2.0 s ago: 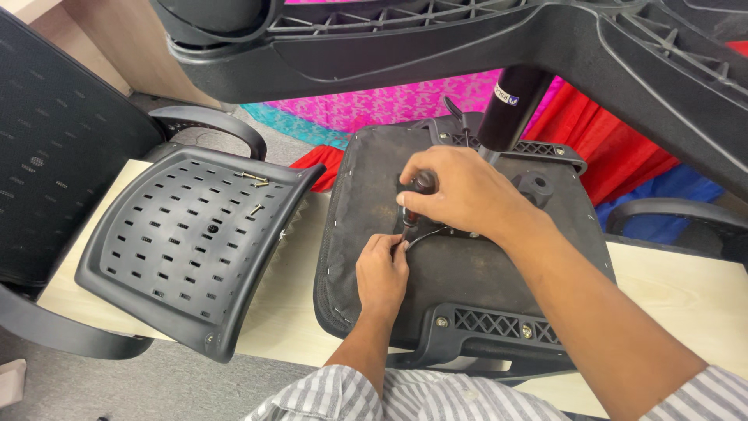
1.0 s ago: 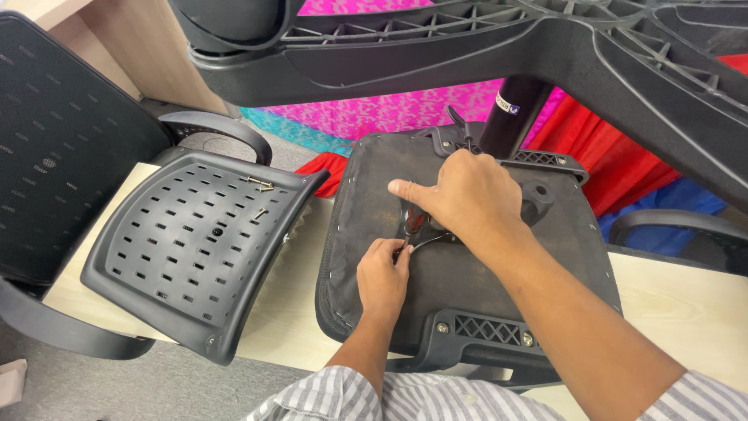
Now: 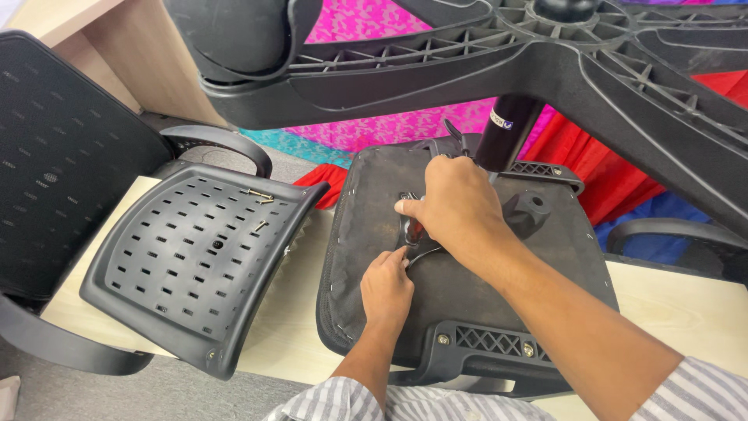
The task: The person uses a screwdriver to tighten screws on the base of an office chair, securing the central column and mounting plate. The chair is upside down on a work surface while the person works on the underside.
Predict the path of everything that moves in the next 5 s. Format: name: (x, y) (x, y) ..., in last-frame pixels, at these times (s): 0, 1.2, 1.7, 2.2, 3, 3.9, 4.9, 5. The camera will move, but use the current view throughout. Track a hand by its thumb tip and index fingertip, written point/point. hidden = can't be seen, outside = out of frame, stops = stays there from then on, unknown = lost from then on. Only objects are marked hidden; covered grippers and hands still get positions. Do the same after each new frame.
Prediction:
screwdriver with dark red handle: (411, 228) (410, 230) (412, 223) (409, 230) (495, 282) (566, 345) (628, 395) (641, 396)
short silver screw: hidden hidden hidden (397, 265) (399, 272) (402, 292) stops
left hand: (404, 261)/(405, 248) (403, 257)/(406, 247) (403, 259)/(406, 246) (411, 273)/(391, 244) (401, 270)/(396, 273) (504, 284)/(507, 273) (608, 328)/(587, 306) (600, 321)/(585, 312)
right hand: (401, 208)/(435, 205) (421, 239)/(405, 210) (418, 231)/(419, 209) (415, 211)/(426, 215) (472, 215)/(479, 222) (521, 280)/(512, 280) (602, 307)/(603, 316) (612, 305)/(612, 310)

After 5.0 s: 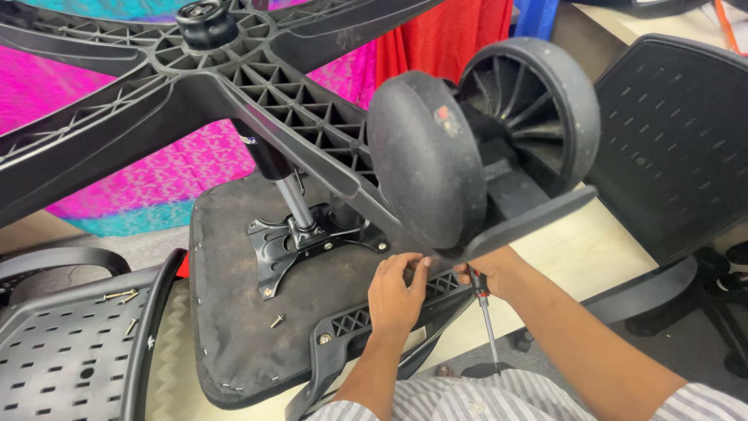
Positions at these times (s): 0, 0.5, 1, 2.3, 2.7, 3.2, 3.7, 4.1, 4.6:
screwdriver with dark red handle: (484, 304) (478, 256) (446, 204) (358, 186) (362, 187) (361, 184) (354, 190) stops
left hand: (428, 262)/(420, 259) (390, 243)/(363, 237) (390, 247)/(360, 240) (380, 250)/(372, 254) (379, 248)/(372, 252) (379, 243)/(366, 247) (370, 241)/(365, 249) (370, 243)/(302, 237) (359, 237)/(295, 234)
right hand: (440, 242)/(443, 246) (435, 220)/(437, 220) (406, 199)/(400, 196) (364, 193)/(356, 189) (363, 191)/(361, 188) (361, 189)/(358, 183) (356, 193)/(357, 187) (359, 196)/(353, 190) (358, 200)/(349, 189)

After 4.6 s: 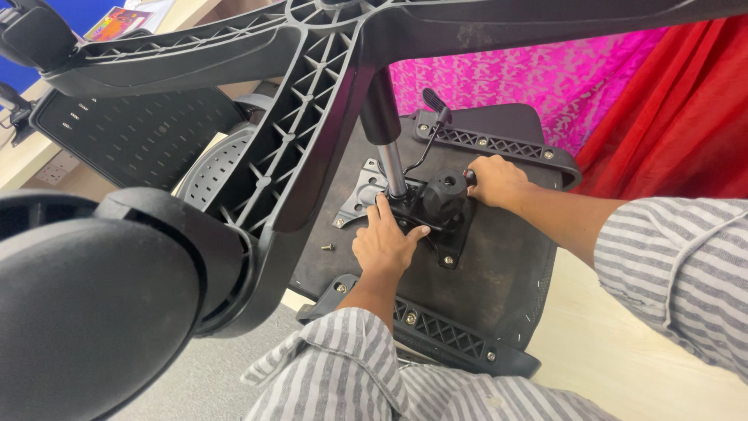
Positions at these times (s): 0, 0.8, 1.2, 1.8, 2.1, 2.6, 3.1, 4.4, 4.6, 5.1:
screwdriver with dark red handle: (470, 182) (468, 184) (473, 180) (516, 141) (493, 130) (488, 132) (484, 133) (484, 130) (482, 130) (477, 131)
right hand: (469, 194)/(469, 178) (470, 196)/(468, 179) (467, 182)/(476, 176) (497, 119)/(506, 97) (493, 108)/(490, 77) (485, 111)/(480, 84) (479, 114)/(479, 81) (484, 111)/(480, 68) (483, 114)/(483, 68) (478, 117)/(479, 82)

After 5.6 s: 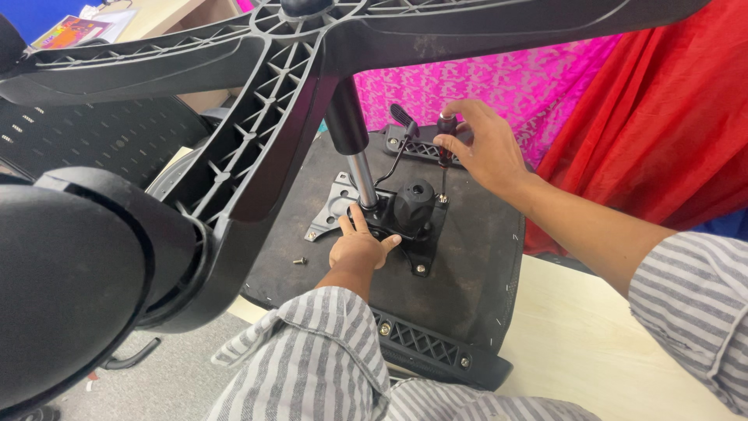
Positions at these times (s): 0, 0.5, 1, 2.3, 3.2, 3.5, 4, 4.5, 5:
left hand: (399, 235)/(349, 202) (399, 237)/(346, 205) (397, 235)/(346, 205) (394, 238)/(343, 209) (457, 187)/(428, 179) (449, 184)/(429, 178) (464, 183)/(435, 183) stops
right hand: (436, 142)/(445, 112) (450, 136)/(454, 111) (444, 142)/(449, 118) (454, 141)/(456, 115) (450, 144)/(463, 122) (448, 147)/(456, 126) (443, 147)/(454, 130) (450, 142)/(458, 122) (449, 138)/(465, 124)

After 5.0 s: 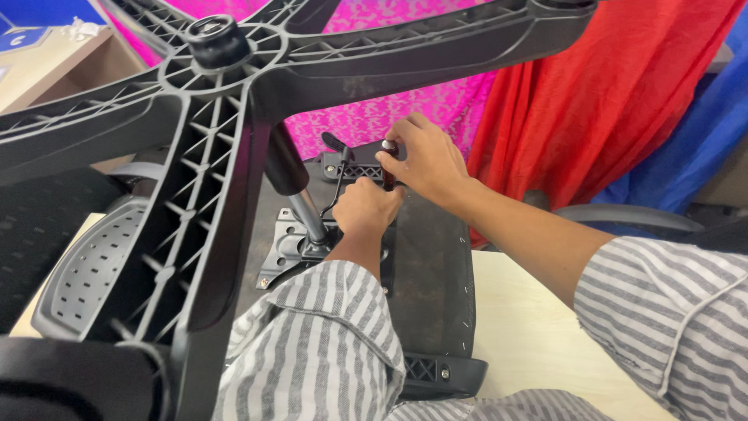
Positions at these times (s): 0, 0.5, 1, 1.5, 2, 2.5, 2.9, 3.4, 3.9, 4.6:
left hand: (401, 191)/(374, 200) (397, 192)/(386, 182) (398, 197)/(388, 187) (408, 200)/(393, 191) (406, 199)/(399, 187) (407, 200)/(398, 190) (405, 197)/(395, 190) stops
right hand: (380, 157)/(393, 141) (379, 168)/(390, 152) (395, 167)/(389, 146) (390, 162)/(422, 161) (408, 161)/(404, 137) (394, 158)/(412, 138) (400, 166)/(406, 153) (396, 166)/(406, 150) (390, 163)/(417, 162) (396, 167)/(400, 143)

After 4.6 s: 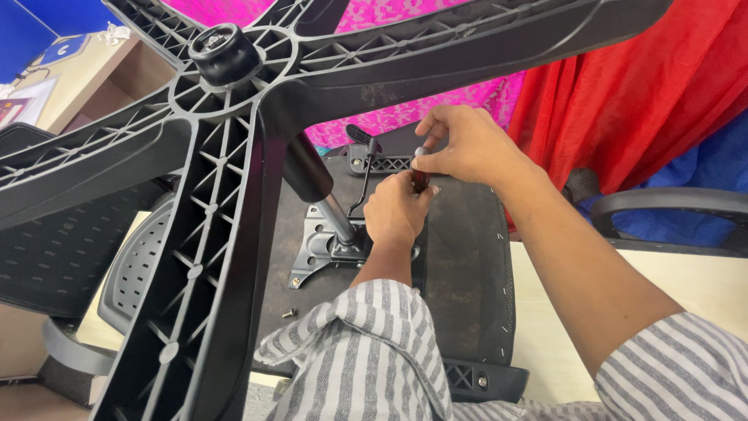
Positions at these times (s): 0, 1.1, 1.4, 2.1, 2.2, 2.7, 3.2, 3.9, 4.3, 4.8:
right hand: (423, 163)/(426, 135) (411, 161)/(436, 159) (398, 163)/(430, 165) (415, 159)/(436, 121) (416, 152)/(440, 117) (427, 163)/(426, 153) (405, 145)/(443, 179) (413, 163)/(447, 162) (418, 158)/(442, 151) (412, 164)/(441, 157)

